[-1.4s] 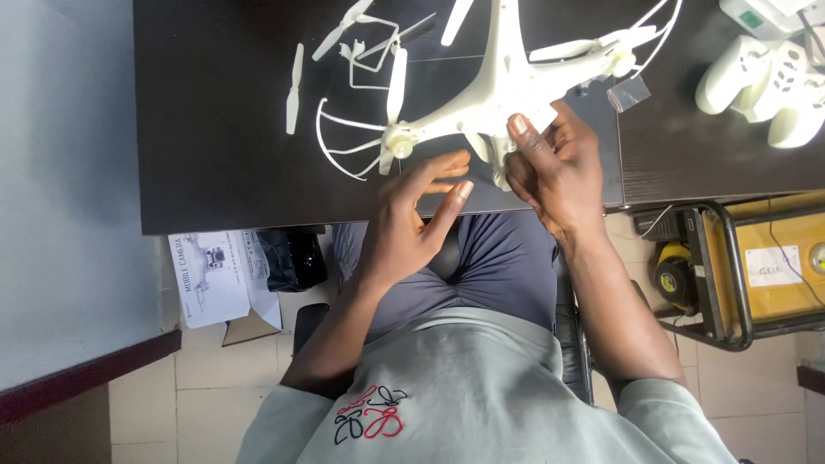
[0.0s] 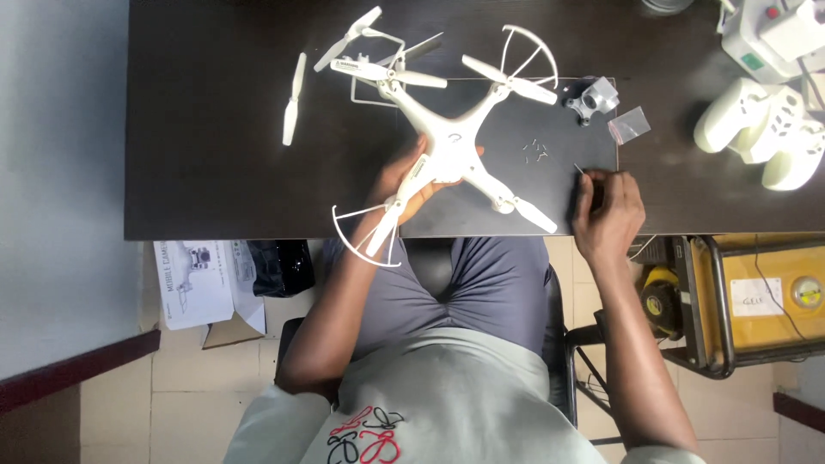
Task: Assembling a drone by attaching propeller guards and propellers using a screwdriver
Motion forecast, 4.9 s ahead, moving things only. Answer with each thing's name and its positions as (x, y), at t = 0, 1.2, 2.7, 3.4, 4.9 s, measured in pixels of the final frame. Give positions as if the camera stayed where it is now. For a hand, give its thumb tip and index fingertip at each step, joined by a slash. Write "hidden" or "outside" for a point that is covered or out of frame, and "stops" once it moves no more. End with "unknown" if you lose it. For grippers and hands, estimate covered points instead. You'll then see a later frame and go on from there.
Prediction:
white quadcopter drone: (450, 142) (460, 144) (467, 152) (464, 149) (483, 146)
white U-shaped landing skid: (369, 85) (369, 85) (369, 85) (369, 85) (312, 89)
left hand: (428, 135)/(458, 126) (437, 147)/(453, 134) (446, 160)/(447, 135) (450, 149)/(458, 144) (445, 166)/(433, 130)
right hand: (592, 179)/(592, 179) (590, 177)/(596, 176) (583, 178)/(590, 176) (583, 179)/(593, 177) (338, 122)/(332, 109)

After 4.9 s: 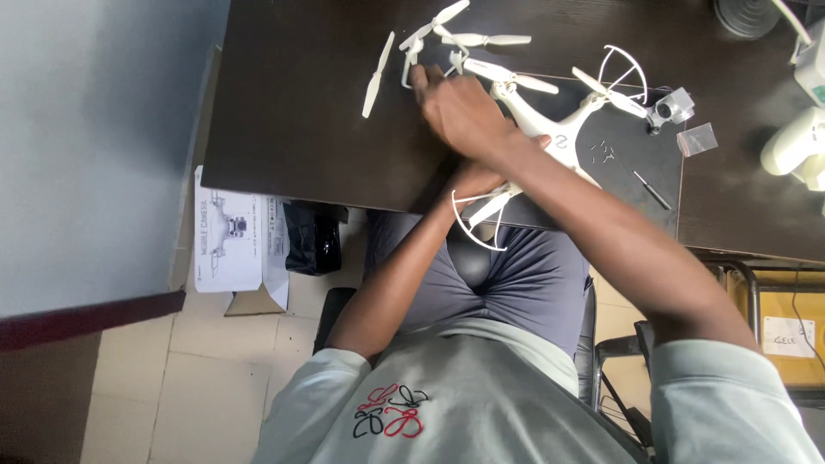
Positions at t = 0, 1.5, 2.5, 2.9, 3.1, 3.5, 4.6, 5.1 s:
white U-shaped landing skid: (418, 62) (607, 180) (705, 172) (703, 176) (705, 178) (722, 192) (629, 165) (681, 143)
left hand: (518, 156)/(509, 121) (545, 154)/(522, 125) (515, 127)/(508, 108) (511, 127)/(507, 104) (513, 127)/(507, 105) (512, 126)/(506, 104) (510, 131)/(509, 109) (511, 134)/(510, 110)
right hand: (431, 98)/(427, 86) (618, 186)/(607, 176) (696, 173)/(688, 172) (717, 184)/(710, 176) (720, 190)/(711, 177) (737, 201)/(716, 186) (657, 178)/(626, 162) (648, 183)/(650, 153)

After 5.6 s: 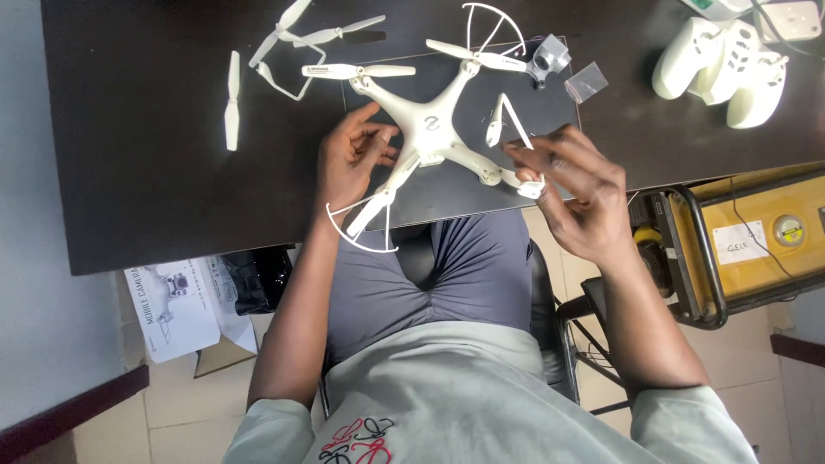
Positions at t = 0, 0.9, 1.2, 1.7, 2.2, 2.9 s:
white U-shaped landing skid: (518, 133) (537, 167) (524, 173) (517, 168) (510, 189) (512, 202)
right hand: (531, 172)/(515, 159) (545, 185)/(520, 185) (534, 194)/(515, 194) (538, 186)/(512, 200) (548, 171)/(511, 203) (563, 161)/(519, 198)

